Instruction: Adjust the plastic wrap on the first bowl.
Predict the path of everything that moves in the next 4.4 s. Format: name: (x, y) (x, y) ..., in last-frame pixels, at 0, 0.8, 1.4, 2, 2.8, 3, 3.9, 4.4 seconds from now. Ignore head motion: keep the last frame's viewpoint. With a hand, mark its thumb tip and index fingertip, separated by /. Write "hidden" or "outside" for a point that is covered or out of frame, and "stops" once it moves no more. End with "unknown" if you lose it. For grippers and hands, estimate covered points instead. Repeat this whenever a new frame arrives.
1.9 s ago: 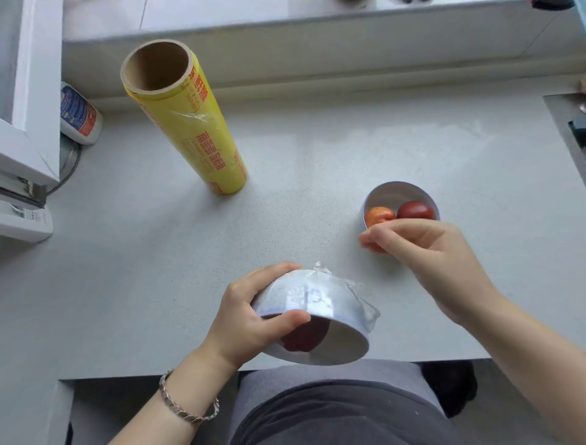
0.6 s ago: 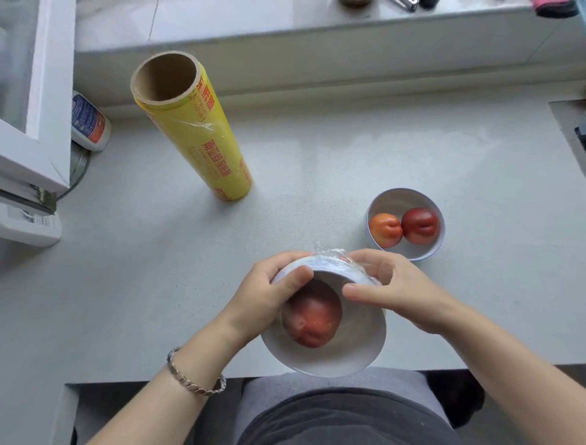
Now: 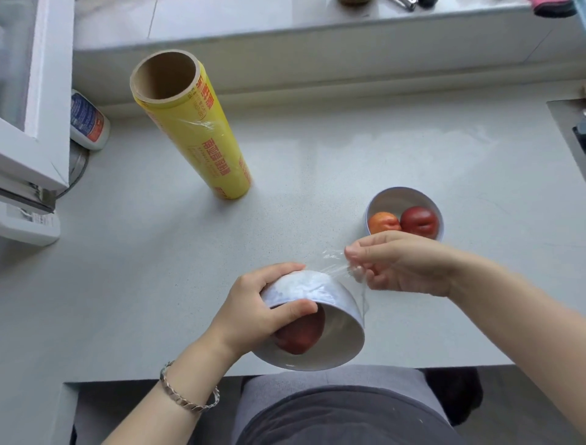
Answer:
white bowl with one peach: (309, 321) (317, 324) (324, 318) (317, 319) (329, 312) (333, 310) (319, 318) (314, 320)
left hand: (318, 309)/(314, 273) (328, 306)/(324, 271) (330, 319)/(316, 269) (325, 323)/(311, 267) (300, 273)/(303, 255) (302, 271)/(311, 243) (320, 305)/(315, 273) (309, 304)/(310, 276)
right hand: (344, 257)/(352, 267) (351, 247)/(337, 261) (309, 253)/(310, 271) (344, 296)/(334, 275) (341, 299)/(313, 264) (339, 293)/(323, 251) (345, 242)/(350, 262) (344, 274)/(364, 297)

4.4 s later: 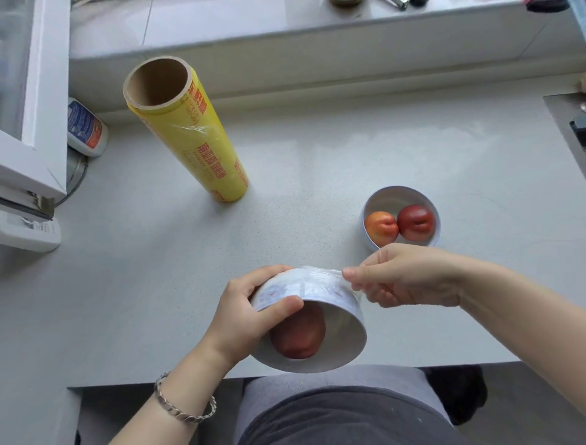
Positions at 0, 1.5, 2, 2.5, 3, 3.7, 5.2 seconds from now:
white bowl with one peach: (308, 320) (306, 328) (307, 331) (311, 328) (309, 308) (305, 310) (284, 212)
clear plastic wrap sheet: (320, 294) (322, 302) (321, 304) (320, 299) (313, 288) (308, 288) (284, 209)
left hand: (302, 305)/(304, 277) (280, 306)/(293, 274) (283, 306)/(296, 275) (276, 295)/(298, 273) (273, 273)/(295, 262) (289, 284)/(298, 262) (246, 203)/(264, 214)
right hand: (337, 275)/(357, 297) (349, 279)/(351, 284) (338, 278)/(337, 295) (333, 270)/(342, 277) (321, 286)/(307, 243) (310, 297)/(293, 251) (328, 222)/(320, 230)

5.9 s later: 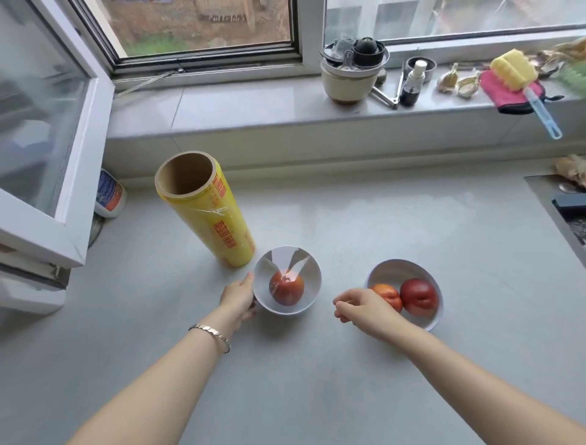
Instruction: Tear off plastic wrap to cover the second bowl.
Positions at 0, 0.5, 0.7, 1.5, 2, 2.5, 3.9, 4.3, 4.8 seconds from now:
yellow plastic wrap roll: (209, 213) (204, 214) (192, 207) (429, 322) (416, 363) (383, 364) (360, 365) stops
left hand: (252, 271)/(256, 285) (229, 221)/(191, 189) (231, 206)/(176, 164) (454, 304)/(403, 272) (438, 352)/(390, 307) (410, 348)/(360, 307) (377, 321)/(337, 302) (375, 320)/(330, 297) (379, 322)/(333, 300)
right hand: (336, 304)/(330, 306) (314, 293)/(307, 292) (303, 271)/(296, 264) (436, 310)/(411, 266) (439, 281)/(442, 287) (409, 268)/(405, 282) (388, 349)/(404, 345) (380, 359)/(403, 341) (386, 358)/(387, 370)

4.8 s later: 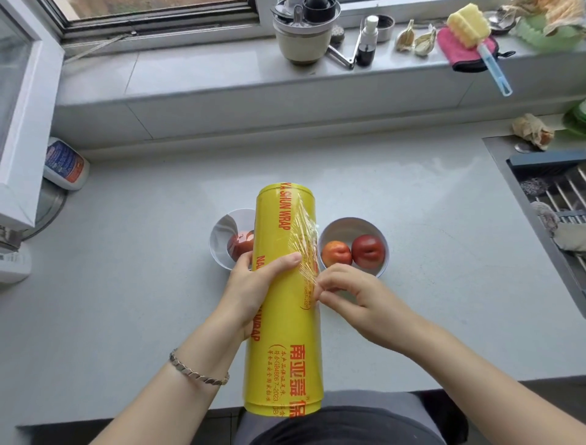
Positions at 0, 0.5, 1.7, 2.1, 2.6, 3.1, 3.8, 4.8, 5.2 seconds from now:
yellow plastic wrap roll: (284, 297) (285, 293) (299, 242) (306, 255) (293, 253) (286, 247) (288, 247) (303, 296) (315, 292)
clear plastic wrap sheet: (309, 243) (314, 243) (337, 216) (343, 229) (333, 241) (334, 247) (319, 273) (340, 297) (354, 298)
left hand: (304, 261)/(277, 251) (306, 257)/(279, 246) (300, 241)/(300, 236) (305, 250)/(303, 242) (296, 249)/(288, 240) (302, 244)/(277, 233) (318, 258)/(261, 215) (329, 297)/(286, 259) (324, 285)/(307, 260)
right hand: (311, 293)/(308, 301) (319, 289)/(316, 300) (346, 257)/(341, 271) (360, 267)/(353, 279) (335, 286)/(341, 314) (351, 285)/(348, 303) (394, 248)/(398, 239) (339, 271)/(333, 280) (347, 271)/(345, 286)

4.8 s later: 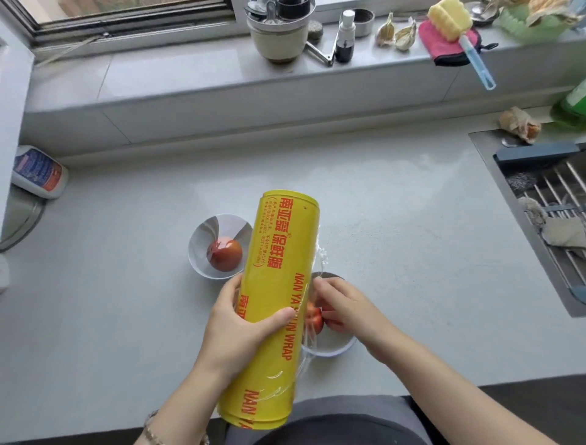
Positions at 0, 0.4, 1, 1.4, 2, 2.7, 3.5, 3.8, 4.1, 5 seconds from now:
white bowl with two nectarines: (325, 316) (325, 316) (325, 316) (325, 316) (325, 316) (325, 316) (334, 315) (343, 309) (344, 308) (347, 296)
yellow plastic wrap roll: (273, 307) (285, 304) (277, 300) (288, 305) (294, 296) (293, 297) (271, 309) (283, 306) (284, 309) (250, 307)
clear plastic wrap sheet: (313, 307) (326, 308) (342, 295) (348, 311) (337, 312) (335, 319) (330, 309) (339, 306) (341, 307) (326, 296)
left hand: (298, 309)/(258, 268) (290, 299)/(280, 269) (301, 294)/(258, 264) (320, 297)/(260, 258) (325, 290)/(264, 252) (319, 293)/(289, 279) (303, 312)/(237, 286) (308, 313)/(267, 281) (289, 305)/(267, 287) (280, 300)/(223, 278)
right hand: (313, 279)/(308, 288) (321, 280)/(320, 294) (365, 274)/(369, 291) (380, 288)/(382, 304) (361, 294)/(361, 309) (362, 303)/(349, 298) (372, 307)/(369, 324) (382, 299)/(377, 315) (381, 297)/(372, 310) (388, 291)/(385, 304)

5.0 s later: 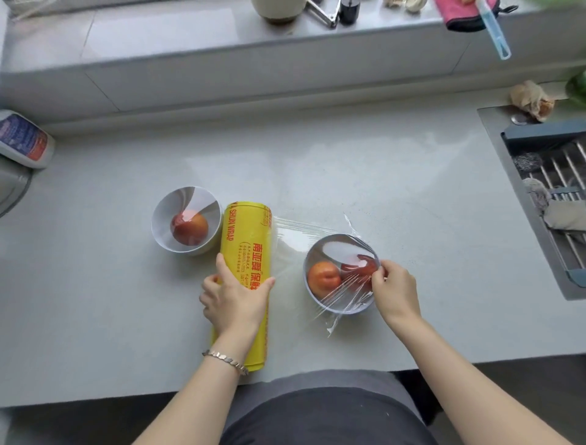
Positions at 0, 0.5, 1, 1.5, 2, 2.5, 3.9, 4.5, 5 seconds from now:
yellow plastic wrap roll: (243, 283) (245, 285) (243, 287) (245, 287) (243, 286) (242, 283) (256, 284) (258, 284) (253, 284)
left hand: (273, 276)/(216, 253) (266, 267)/(214, 249) (266, 264)/(258, 223) (280, 214)/(281, 222) (269, 219)/(273, 230) (277, 213)/(273, 229) (263, 248)/(244, 244) (270, 246)/(241, 242) (261, 244)/(227, 228)
right hand: (384, 270)/(379, 282) (372, 256)/(374, 226) (270, 221)/(278, 228) (284, 218)/(287, 230) (295, 218)/(296, 231) (279, 215)/(282, 225) (273, 231)/(283, 248) (284, 238)/(295, 234) (285, 216)/(283, 212)

